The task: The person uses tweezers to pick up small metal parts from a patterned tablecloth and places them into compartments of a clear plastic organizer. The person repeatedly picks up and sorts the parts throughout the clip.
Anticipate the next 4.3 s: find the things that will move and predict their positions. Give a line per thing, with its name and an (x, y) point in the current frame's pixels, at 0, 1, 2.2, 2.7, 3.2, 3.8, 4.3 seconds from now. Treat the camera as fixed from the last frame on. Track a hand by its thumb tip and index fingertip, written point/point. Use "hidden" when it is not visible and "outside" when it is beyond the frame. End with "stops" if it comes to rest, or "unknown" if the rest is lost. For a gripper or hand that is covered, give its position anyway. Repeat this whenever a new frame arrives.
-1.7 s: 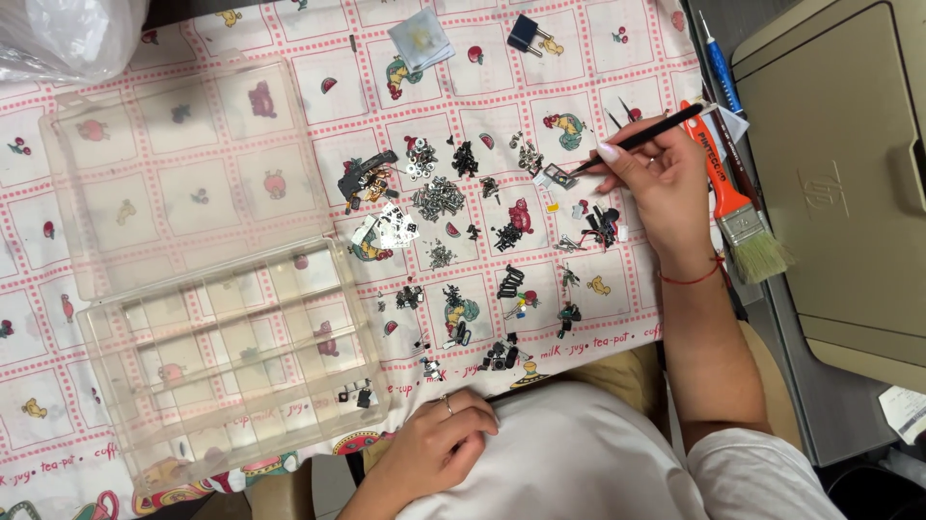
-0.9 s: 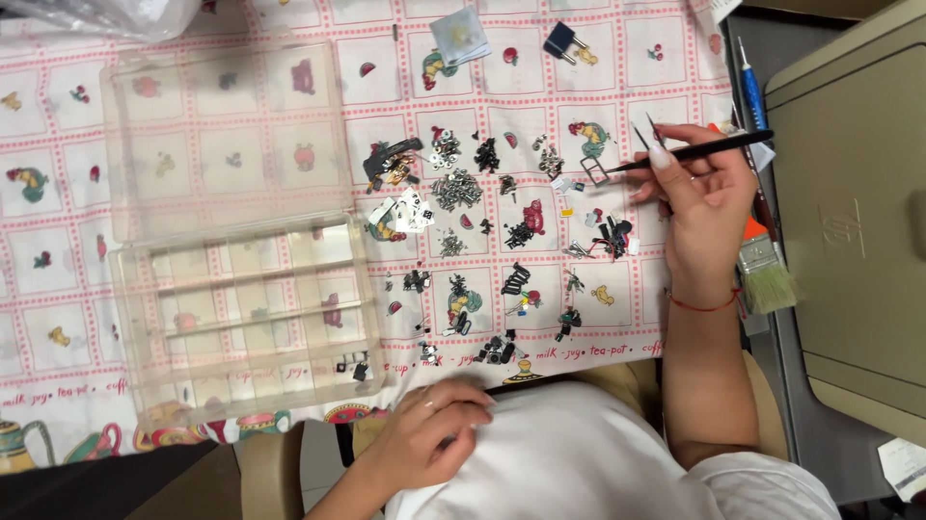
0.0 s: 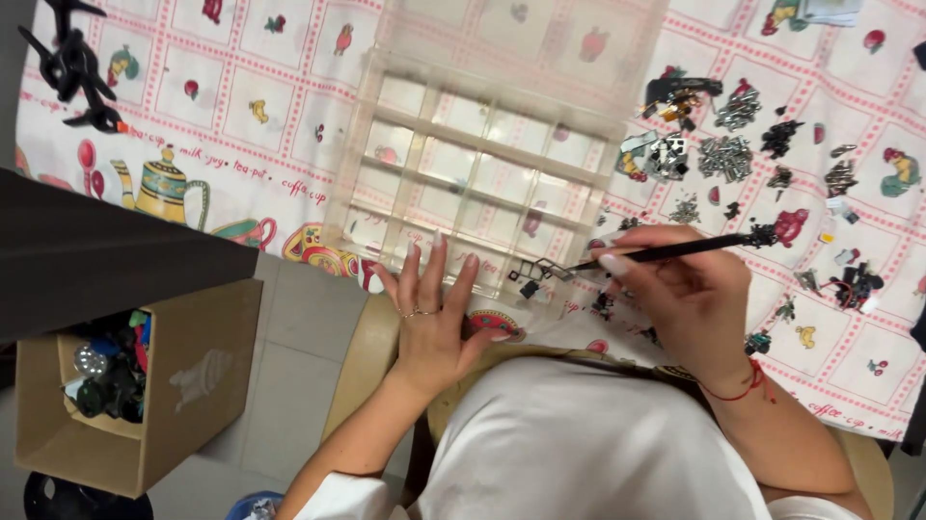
black tweezers: (666, 251) (614, 275) outside outside outside (746, 308) (623, 306)
small dark metal clip: (892, 218) (892, 218) (892, 218) (889, 220) (887, 218) (645, 273) (542, 280)
left hand: (508, 332)/(474, 261) (494, 307)/(479, 260) (466, 294)/(469, 267) (466, 294)/(464, 268) (464, 291)/(467, 267) (476, 295)/(481, 266) (480, 320)/(478, 263)
right hand: (615, 264)/(623, 245) (578, 285)/(578, 262) outside (913, 251)/outside outside (689, 298)/(696, 291) (585, 303)/(580, 290)

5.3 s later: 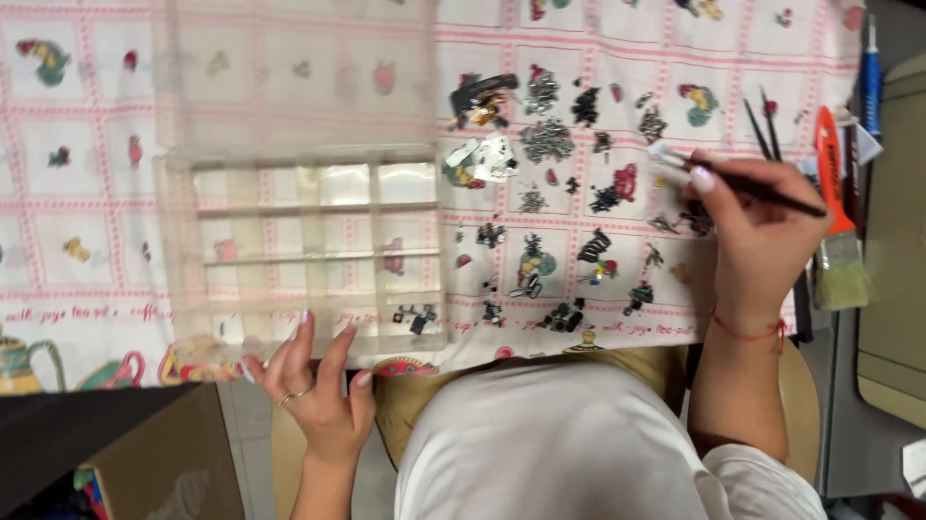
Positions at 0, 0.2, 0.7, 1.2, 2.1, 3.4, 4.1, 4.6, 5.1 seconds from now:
black tweezers: (752, 188) (760, 171) (752, 172) (773, 178) (796, 157) (791, 157) (765, 168) (769, 169) (794, 181)
pale blue square piece: (658, 149) (658, 149) (658, 149) (670, 162) (692, 187) stops
right hand: (696, 172)/(715, 167) (717, 159)/(731, 152) (709, 164)/(721, 156) (726, 174)/(751, 159) (756, 165)/(800, 139) (752, 164)/(782, 145) (728, 164)/(744, 155) (738, 162)/(748, 157) (754, 170)/(769, 175)

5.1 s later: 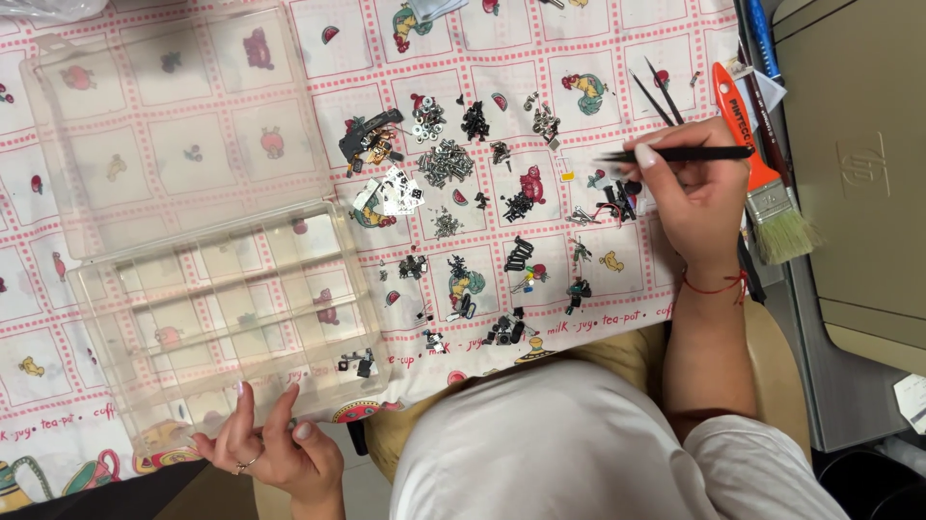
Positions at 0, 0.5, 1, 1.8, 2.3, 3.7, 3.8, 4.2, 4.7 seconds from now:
black tweezers: (680, 153) (651, 148) (645, 150) (509, 277) (395, 370) (622, 155) (626, 156) (625, 158) (492, 299)
tiny yellow piece: (567, 176) (567, 176) (571, 176) (435, 304) (350, 359) (366, 353) stops
right hand: (641, 150)/(655, 151) (618, 152)/(631, 148) (613, 155)/(622, 149) (474, 287)/(485, 281) (381, 372)/(370, 363) (591, 154)/(603, 147) (593, 153)/(605, 148) (592, 156)/(604, 156) (462, 300)/(467, 300)

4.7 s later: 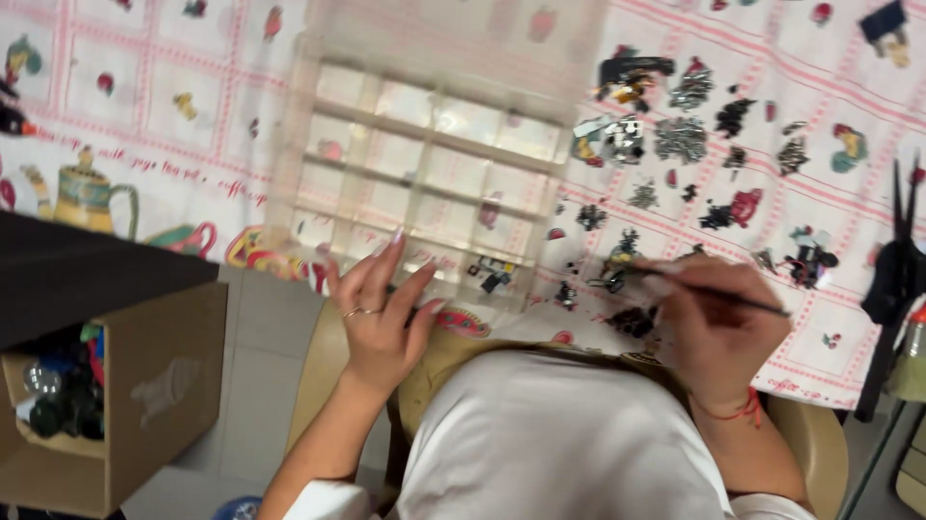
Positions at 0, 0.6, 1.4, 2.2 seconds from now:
black tweezers: (706, 290) (619, 303) outside outside
left hand: (429, 295)/(433, 273) (451, 298)/(435, 270) (459, 298)/(438, 294) (616, 396)/(574, 391)
right hand: (665, 276)/(678, 279) (591, 303)/(600, 292) (910, 311)/outside (912, 135)/outside

